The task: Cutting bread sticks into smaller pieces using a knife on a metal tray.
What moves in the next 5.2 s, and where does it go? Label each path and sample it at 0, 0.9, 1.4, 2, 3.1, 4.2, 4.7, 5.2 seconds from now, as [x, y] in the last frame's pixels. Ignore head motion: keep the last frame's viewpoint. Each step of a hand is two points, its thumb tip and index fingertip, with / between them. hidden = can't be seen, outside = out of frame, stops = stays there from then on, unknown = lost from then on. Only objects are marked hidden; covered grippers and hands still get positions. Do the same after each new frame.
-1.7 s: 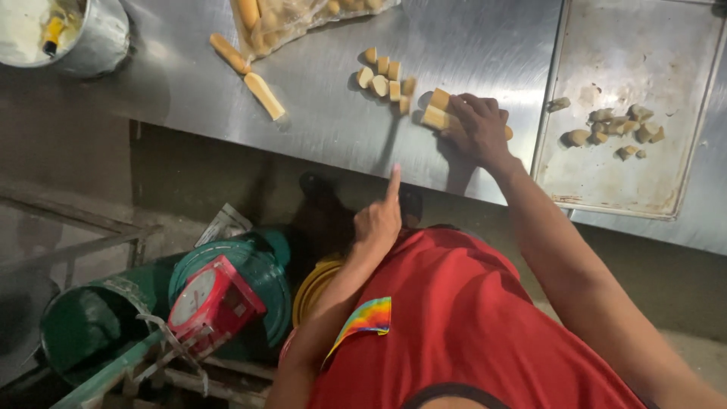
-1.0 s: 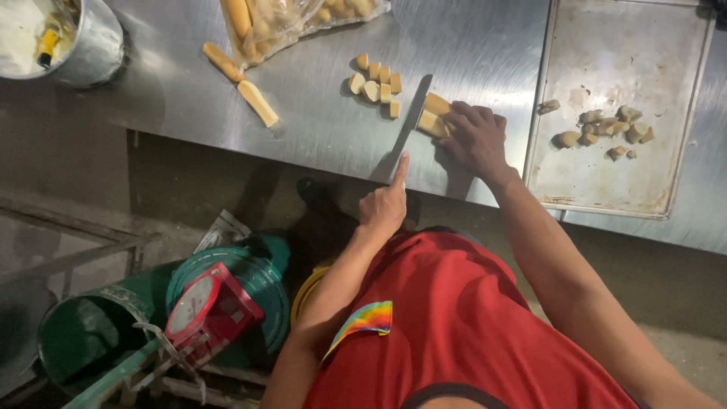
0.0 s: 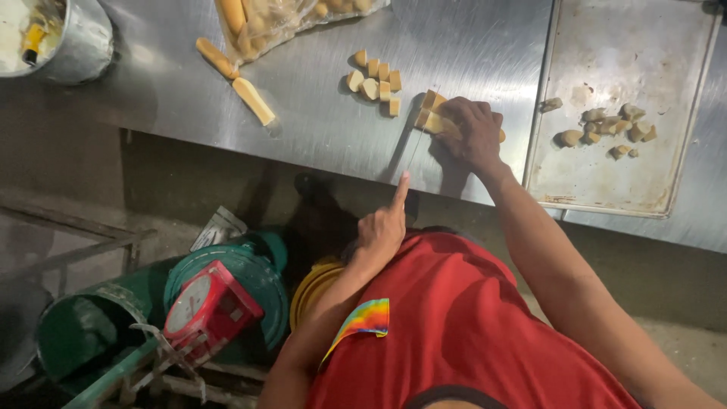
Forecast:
long bread knife: [411, 157] [425, 141] [419, 147] [399, 157] [410, 160] [414, 156] [426, 150] [429, 132]
left hand: [403, 211]/[403, 174] [408, 197]/[413, 158] [407, 200]/[410, 163] [394, 215]/[391, 181] [394, 219]/[396, 184] [394, 216]/[401, 180] [410, 205]/[415, 167] [412, 188]/[420, 150]
right hand: [437, 139]/[444, 107] [443, 133]/[452, 101] [443, 132]/[450, 104] [438, 130]/[446, 104] [439, 134]/[447, 106] [444, 140]/[454, 109] [447, 145]/[457, 115] [444, 144]/[457, 116]

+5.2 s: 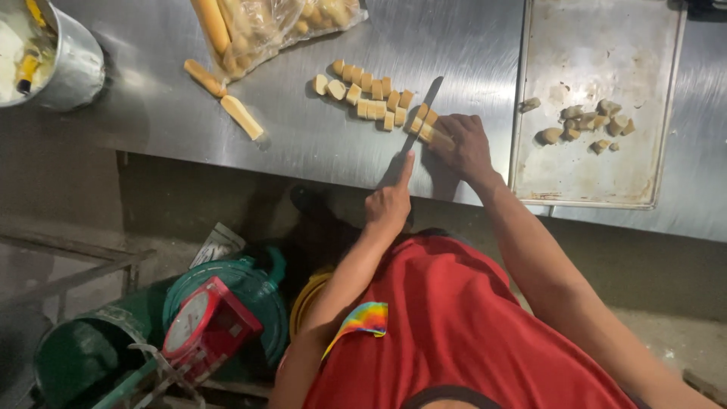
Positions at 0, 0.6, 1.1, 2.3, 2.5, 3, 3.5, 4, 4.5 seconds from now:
long bread knife: [413, 136] [410, 157] [407, 161] [399, 155] [401, 156] [415, 160] [416, 154] [425, 155] [418, 151]
left hand: [401, 191]/[405, 154] [399, 212]/[398, 176] [397, 219]/[396, 181] [399, 211]/[397, 178] [398, 210]/[395, 177] [406, 216]/[406, 181] [407, 208]/[406, 173] stops
right hand: [429, 147]/[439, 119] [434, 140]/[443, 112] [431, 148]/[441, 119] [435, 154]/[434, 123] [434, 162]/[438, 139] [443, 145]/[451, 127] [441, 143]/[444, 124] stops

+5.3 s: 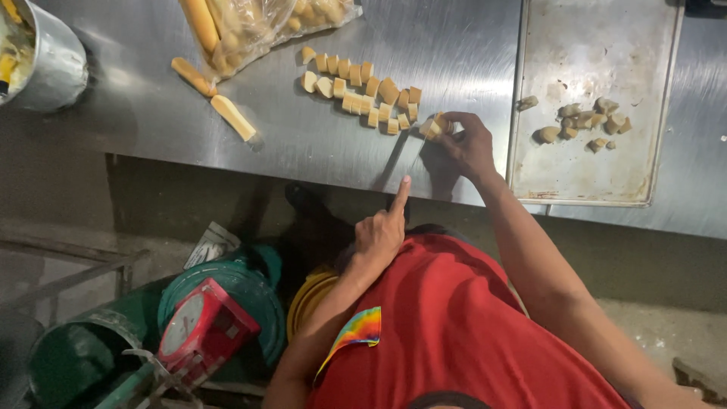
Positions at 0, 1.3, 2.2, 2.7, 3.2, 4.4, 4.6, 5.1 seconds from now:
long bread knife: [413, 159] [415, 163] [426, 162] [427, 146] [397, 169] [289, 94] [293, 109] [302, 123]
small handful of bread slices: [400, 108] [400, 108] [400, 108] [400, 108] [400, 108] [496, 74] [578, 63] [570, 4]
left hand: [403, 213]/[404, 180] [405, 219]/[404, 184] [411, 219]/[413, 183] [410, 203]/[418, 168] [377, 226]/[384, 198] [291, 160]/[280, 124] [296, 169]/[283, 137] [301, 177]/[291, 146]
right hand: [438, 139]/[444, 117] [440, 139]/[451, 117] [442, 141]/[453, 123] [440, 142]/[452, 129] [451, 128]/[461, 117] [481, 92]/[495, 52] [530, 86]/[566, 46] [455, 148]/[492, 118]

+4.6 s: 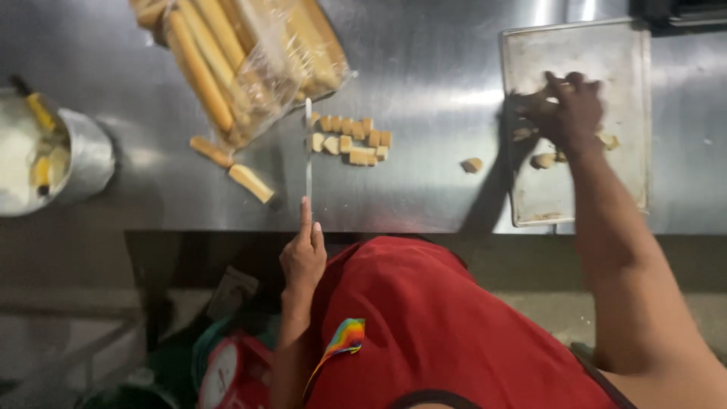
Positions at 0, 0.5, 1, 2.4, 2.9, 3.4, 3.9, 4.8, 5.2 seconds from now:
long bread knife: [309, 173] [316, 180] [321, 170] [320, 171] [262, 215] [225, 218] [212, 203] [235, 183] [239, 192]
bunch of bread slices: [350, 140] [350, 140] [347, 147] [553, 120] stops
small handful of bread slices: [562, 108] [549, 95] [549, 95] [549, 95] hidden hidden hidden hidden hidden
left hand: [318, 226]/[303, 199] [322, 229]/[309, 202] [326, 223]/[317, 192] [333, 214]/[318, 187] [280, 258]/[264, 241] [247, 261]/[232, 246] [244, 246]/[228, 234] [269, 232]/[253, 225] [273, 238]/[261, 230]
right hand: [520, 116]/[547, 79] [460, 183]/[490, 152] [342, 181]/[337, 125] [361, 219]/[346, 205] [318, 117]/[344, 83] [323, 88]/[328, 50] [350, 127]/[345, 100] [334, 126]/[328, 109] [418, 123]/[413, 109]

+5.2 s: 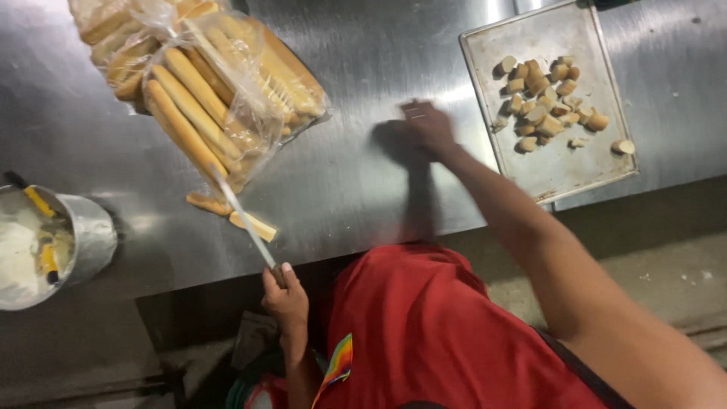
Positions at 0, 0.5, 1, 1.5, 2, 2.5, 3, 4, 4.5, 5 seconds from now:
long bread knife: [248, 225] [243, 215] [246, 237] [220, 262] [197, 269] [191, 219] [248, 196] [329, 190] [333, 198] [326, 196]
pair of long bread sticks: [197, 100] [197, 100] [197, 100] [197, 100] [210, 87] [202, 76] [307, 30] [411, 156] [401, 165] [410, 159]
bunch of bread slices: [538, 102] [550, 108] [564, 114] [560, 100] stops
left hand: [287, 264]/[274, 259] [285, 257]/[268, 252] [280, 265]/[269, 263] [260, 283]/[249, 281] [246, 302]/[242, 299] [232, 258]/[226, 253] [268, 247]/[263, 243] [339, 237]/[329, 230] [343, 242]/[333, 235] [337, 243]/[328, 238]
right hand: [409, 129]/[402, 116] [525, 143]/[542, 121] [504, 113]/[526, 85] [227, 132]/[209, 106] [214, 120]/[222, 68] [210, 106]/[216, 65] [328, 81]/[311, 22] [401, 169]/[400, 149] [410, 172]/[407, 160] [416, 163]/[415, 132]

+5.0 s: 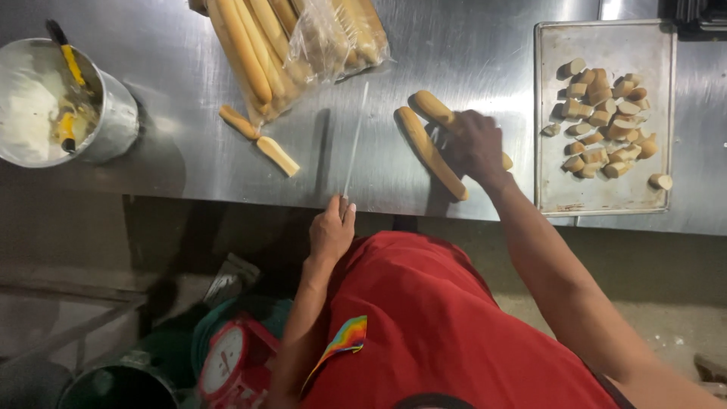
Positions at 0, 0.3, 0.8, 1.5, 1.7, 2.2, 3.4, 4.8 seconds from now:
long bread knife: [353, 156] [355, 165] [388, 163] [405, 160] [406, 158] [402, 165] [408, 156] [412, 162]
pair of long bread sticks: [446, 141] [441, 143] [463, 128] [460, 135] stops
left hand: [353, 206]/[344, 200] [354, 209]/[345, 201] [388, 203]/[378, 199] [408, 210]/[398, 178] [406, 210]/[399, 179] [404, 212]/[397, 181] [410, 208]/[405, 175] [411, 210]/[407, 178]
right hand: [451, 147]/[459, 115] [430, 162]/[438, 122] [443, 148]/[446, 112] [424, 150]/[423, 113] [424, 147]/[422, 113] [424, 146]/[422, 115] [427, 146]/[428, 113] [433, 149]/[433, 116]

